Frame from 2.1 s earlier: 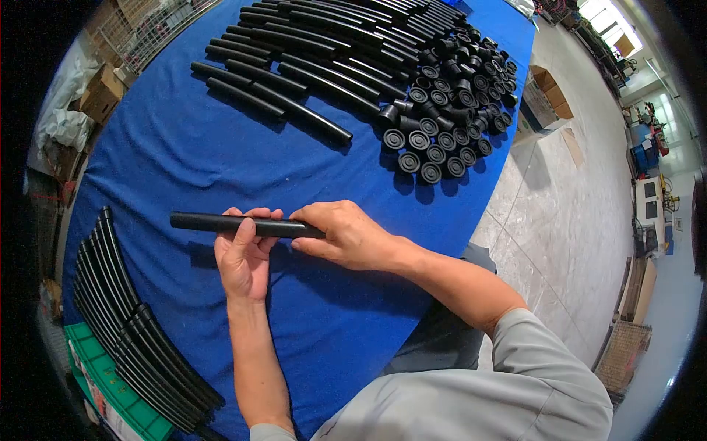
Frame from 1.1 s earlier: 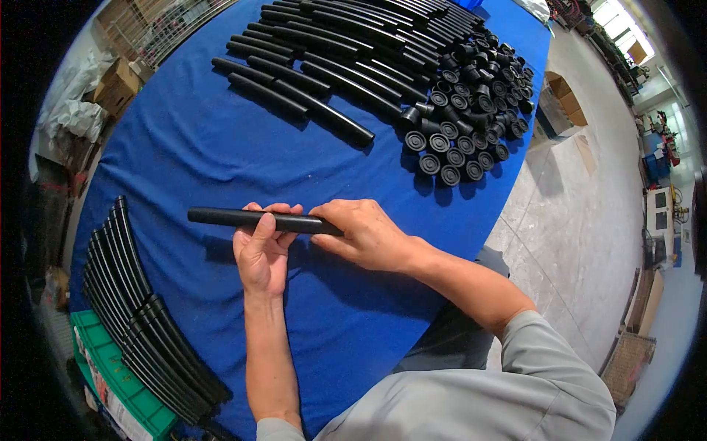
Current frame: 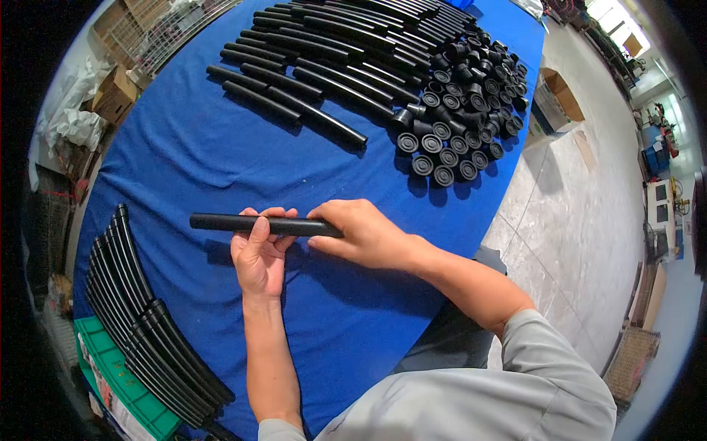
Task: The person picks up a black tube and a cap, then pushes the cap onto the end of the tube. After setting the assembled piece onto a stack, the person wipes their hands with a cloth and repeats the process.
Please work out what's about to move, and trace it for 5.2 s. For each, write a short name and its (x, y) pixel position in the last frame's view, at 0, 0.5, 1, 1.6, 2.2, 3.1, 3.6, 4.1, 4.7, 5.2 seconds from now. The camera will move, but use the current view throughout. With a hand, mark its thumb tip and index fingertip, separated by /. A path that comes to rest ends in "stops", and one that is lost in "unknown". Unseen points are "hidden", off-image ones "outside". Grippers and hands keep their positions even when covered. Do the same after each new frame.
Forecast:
black tube with end cap: (271, 225) (270, 226) (269, 222) (272, 222) (272, 225) (266, 230) (277, 258) (126, 244) (113, 268) (114, 273)
left hand: (259, 221)/(255, 213) (258, 221)/(255, 212) (264, 218)/(259, 204) (263, 219)/(260, 207) (264, 220)/(262, 208) (268, 229)/(261, 210) (226, 254)/(190, 224) (138, 264)/(127, 255) (115, 271)/(113, 272) (119, 264)/(100, 266)
right hand: (316, 248)/(314, 223) (314, 247)/(309, 221) (313, 236)/(314, 216) (317, 239)/(320, 222) (316, 244)/(324, 232) (313, 253)/(325, 249) (329, 260)/(338, 252) (314, 256)/(304, 203) (313, 259)/(303, 217) (312, 261)/(302, 222)

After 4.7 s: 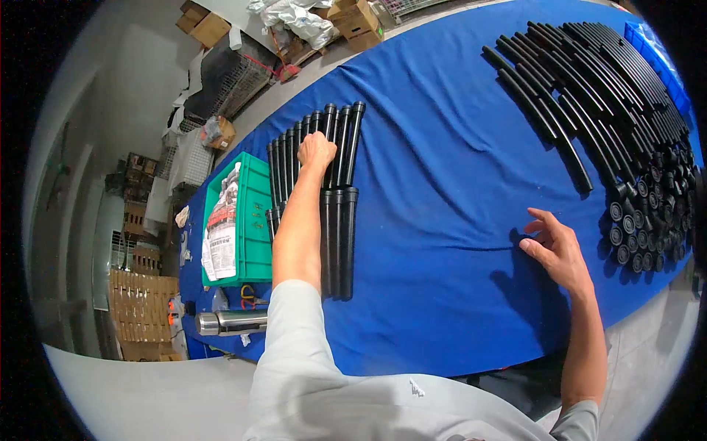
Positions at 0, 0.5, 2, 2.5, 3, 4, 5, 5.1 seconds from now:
black tube: (528, 104) (528, 104) (528, 104) (528, 104) (462, 117) (488, 249) (470, 289) (468, 289)
left hand: (325, 145)/(320, 144) (334, 141)/(311, 132) (516, 251)/(519, 246) (562, 147)/(564, 123) (492, 121)/(453, 91) (486, 243)/(503, 243) (448, 306)/(455, 284) (446, 305)/(450, 283)
right hand: (523, 245)/(531, 213) (522, 246)/(529, 215) (555, 305)/(541, 297) (558, 295)/(546, 288) (586, 212)/(582, 201) (513, 281)/(510, 228) (502, 308)/(488, 286) (501, 310)/(487, 288)

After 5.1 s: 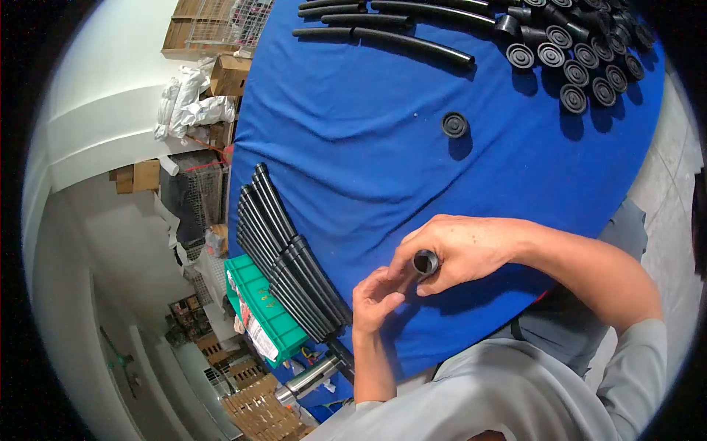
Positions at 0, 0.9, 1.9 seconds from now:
black tube: (420, 266) (342, 258) (418, 295)
left hand: (401, 297)/(398, 272) (334, 268)/(318, 233) (417, 325)/(412, 283)
right hand: (427, 292)/(400, 278) (408, 288)/(392, 264) (429, 322)/(395, 298)

